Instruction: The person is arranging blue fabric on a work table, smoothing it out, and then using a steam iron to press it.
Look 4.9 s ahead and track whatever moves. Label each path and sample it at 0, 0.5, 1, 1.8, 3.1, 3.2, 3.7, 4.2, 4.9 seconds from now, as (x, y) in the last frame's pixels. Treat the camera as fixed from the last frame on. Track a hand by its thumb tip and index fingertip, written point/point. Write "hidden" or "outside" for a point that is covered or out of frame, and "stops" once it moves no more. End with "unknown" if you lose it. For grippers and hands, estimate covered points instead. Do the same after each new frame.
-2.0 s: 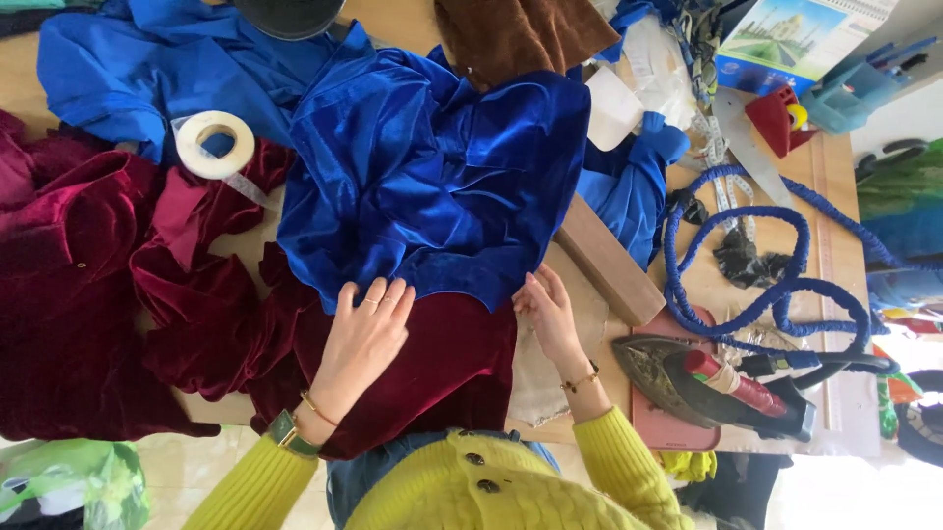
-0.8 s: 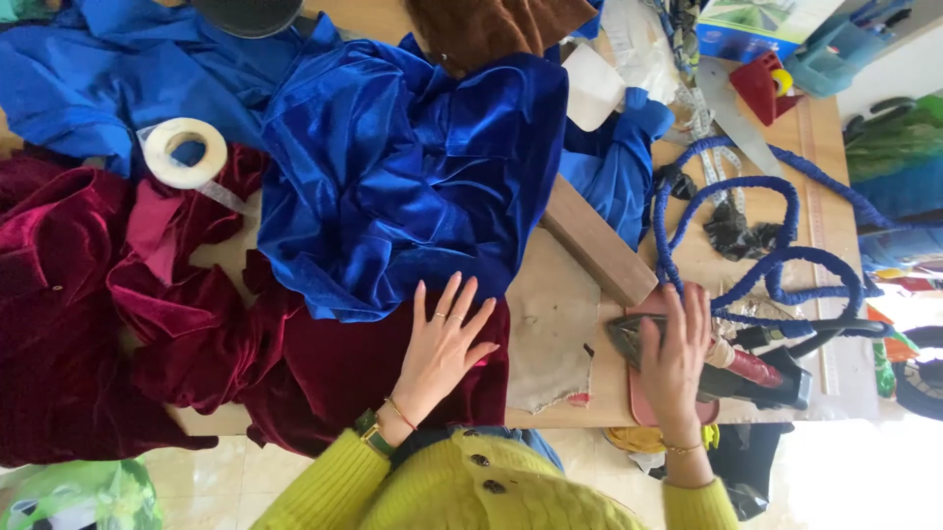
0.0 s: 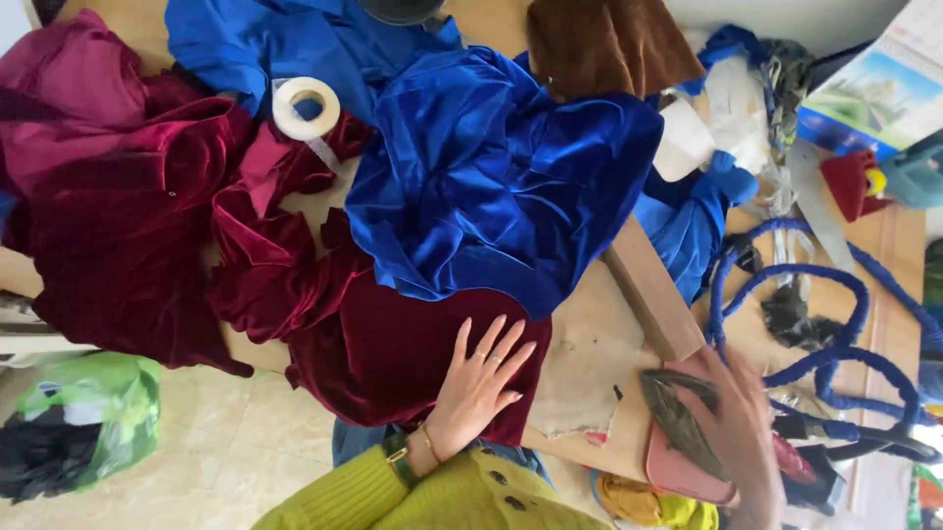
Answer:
blue fabric scrap: (690, 224) (690, 224) (751, 202) (691, 275) (718, 258) (718, 255) (689, 225) (586, 243) (574, 241)
left hand: (519, 394)/(535, 341) (506, 397)/(539, 345) (505, 390)/(542, 341) (602, 339)/(624, 299) (621, 187)/(625, 182) (619, 191)/(616, 190) (599, 170)/(609, 161) (487, 227)/(486, 231) (521, 362)/(548, 307)
right hand: (684, 387)/(706, 342) (741, 201)/(765, 185) (882, 175)/(884, 157) (673, 354)/(653, 337) (764, 230)/(769, 240) (766, 220)/(771, 234) (737, 269)/(726, 292) (535, 362)/(526, 345) (564, 294)/(557, 306)

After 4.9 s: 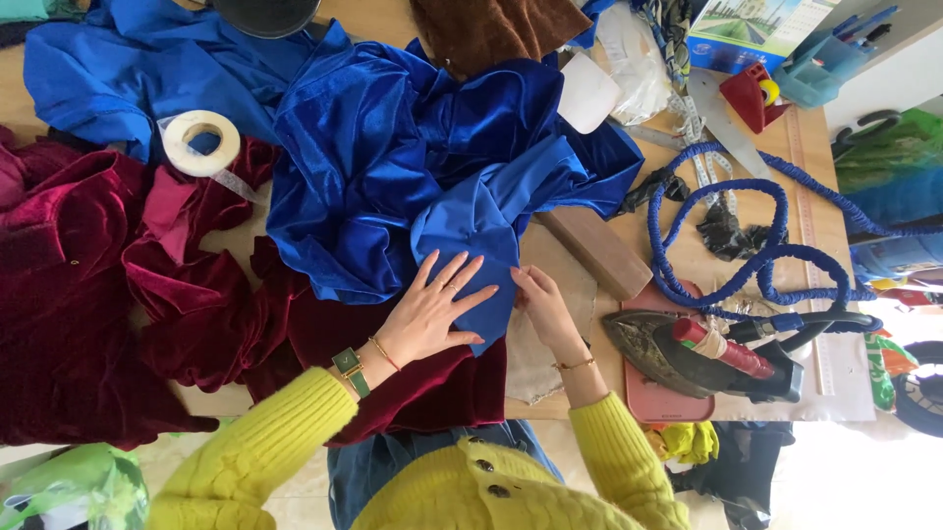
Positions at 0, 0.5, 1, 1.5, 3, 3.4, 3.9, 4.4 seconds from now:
blue fabric scrap: (501, 213) (502, 208) (527, 199) (542, 202) (496, 194) stops
steam iron with red handle: (701, 356) (701, 356) (701, 356) (701, 356) (692, 349) (677, 353) (526, 285) (490, 272)
left hand: (484, 342)/(498, 284) (497, 338)/(502, 278) (502, 339)/(506, 271) (503, 345)/(504, 276) (493, 393)/(508, 340) (473, 414)/(480, 358) (459, 409)/(463, 357) (456, 391)/(457, 336)
right hand: (513, 268)/(510, 281) (509, 279)/(505, 280) (503, 284)/(504, 276) (511, 271)/(507, 275) (694, 360)/(711, 324) (667, 354)/(678, 307) (525, 264)/(545, 253) (494, 252)/(517, 245)

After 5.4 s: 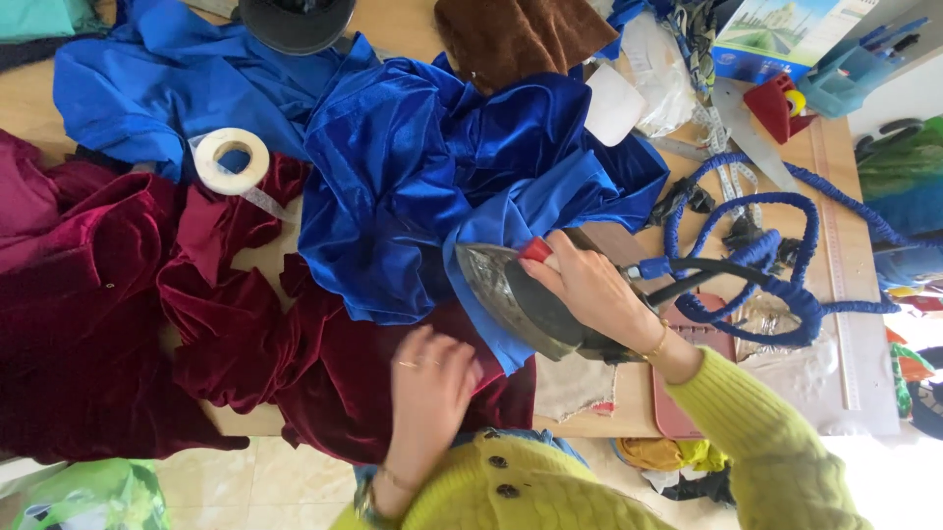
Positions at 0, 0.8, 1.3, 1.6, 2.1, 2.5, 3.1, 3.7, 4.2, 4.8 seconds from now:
blue fabric scrap: (542, 203) (534, 209) (539, 215) (539, 215) (539, 215) (539, 215) (539, 215) (539, 215) (552, 221) (582, 203)
steam iron with red handle: (545, 302) (561, 320) (572, 314) (586, 318) (549, 293) (585, 305) (561, 321) (731, 398) (769, 397) (770, 399)
left hand: (475, 369)/(468, 350) (443, 245)/(428, 254) (352, 241)/(376, 260) (208, 318)/(213, 316) (329, 322)/(342, 307) (348, 304)/(368, 298) (328, 327)/(336, 319) (513, 369)/(523, 367) (546, 296)/(531, 301) (504, 268)/(502, 254)
right hand: (526, 269)/(557, 270) (540, 301)/(568, 293) (551, 300)/(572, 286) (573, 307)/(601, 305) (524, 288)/(551, 280) (557, 294)/(584, 291) (531, 324)/(553, 299) (707, 362)/(694, 351) (750, 360)/(747, 370) (605, 270)/(623, 229)

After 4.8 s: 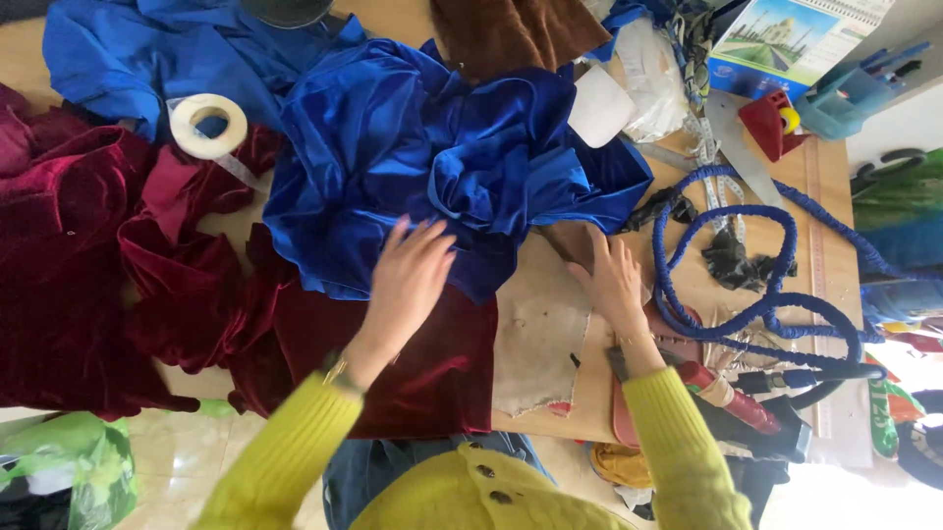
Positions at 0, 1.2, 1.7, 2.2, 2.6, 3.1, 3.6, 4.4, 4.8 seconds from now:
royal blue velvet garment: (390, 165) (390, 165) (390, 165) (390, 165) (385, 163) (376, 180) (375, 189) (391, 208) (400, 203)
wooden block: (575, 247) (456, 272) (614, 259) (636, 233) (628, 256) stops
left hand: (457, 252)/(456, 238) (405, 335)/(399, 303) (388, 309)/(393, 283) (414, 288)/(413, 269) (436, 243)/(425, 248) (297, 183)/(372, 153) (351, 205)/(347, 166) (358, 258)/(330, 257) (276, 218)/(321, 200)
right hand: (571, 269)/(592, 229) (453, 297)/(465, 244) (616, 243)/(644, 234) (594, 238)/(632, 215) (513, 262)/(509, 255) (432, 313)/(432, 297) (444, 294)/(442, 276) (486, 306)/(476, 295) (531, 279)/(525, 274)

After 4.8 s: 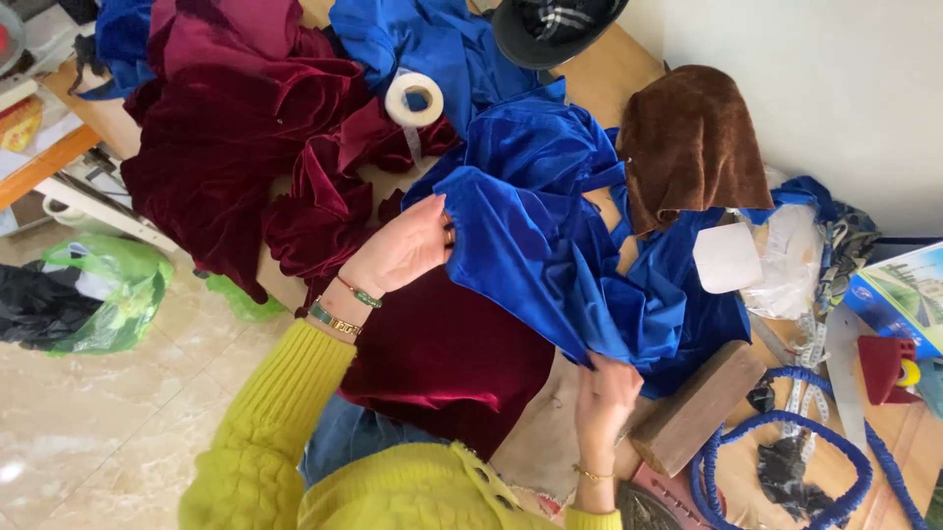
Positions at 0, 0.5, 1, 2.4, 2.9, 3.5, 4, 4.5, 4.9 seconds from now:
royal blue velvet garment: (523, 236) (488, 223) (466, 238) (467, 278) (582, 91) (586, 162) (468, 241) (467, 240) (473, 247)
left hand: (445, 193)/(481, 199) (411, 115)/(408, 109) (306, 116)/(338, 122) (342, 430)/(344, 368) outside (424, 54)/(414, 64) (388, 283)/(385, 262) (421, 209)/(413, 215) (537, 369)/(524, 372)
right hand: (591, 365)/(589, 357) (470, 417)/(480, 384) (553, 387)/(565, 373) (503, 235)/(483, 193) unknown

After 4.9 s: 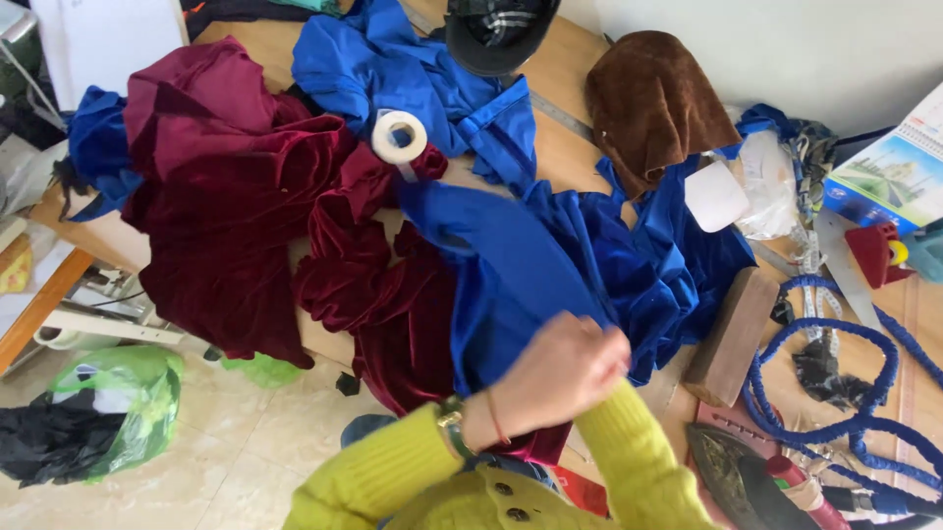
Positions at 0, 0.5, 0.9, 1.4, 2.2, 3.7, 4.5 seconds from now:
royal blue velvet garment: (538, 272) (571, 296) (574, 298) (535, 274) (427, 256) (406, 243) (410, 194)
left hand: (623, 363)/(613, 369) (571, 341)/(523, 287) (585, 368)/(568, 364) (419, 138)/(419, 178) (257, 262)/(215, 260) (375, 304)/(372, 292) (235, 90)/(237, 118)
right hand: (524, 318)/(504, 305) (534, 312)/(517, 297) (538, 346)/(518, 325) (612, 356)/(589, 332) (630, 346)/(624, 340) (586, 321)/(588, 351) (635, 331)/(651, 334)

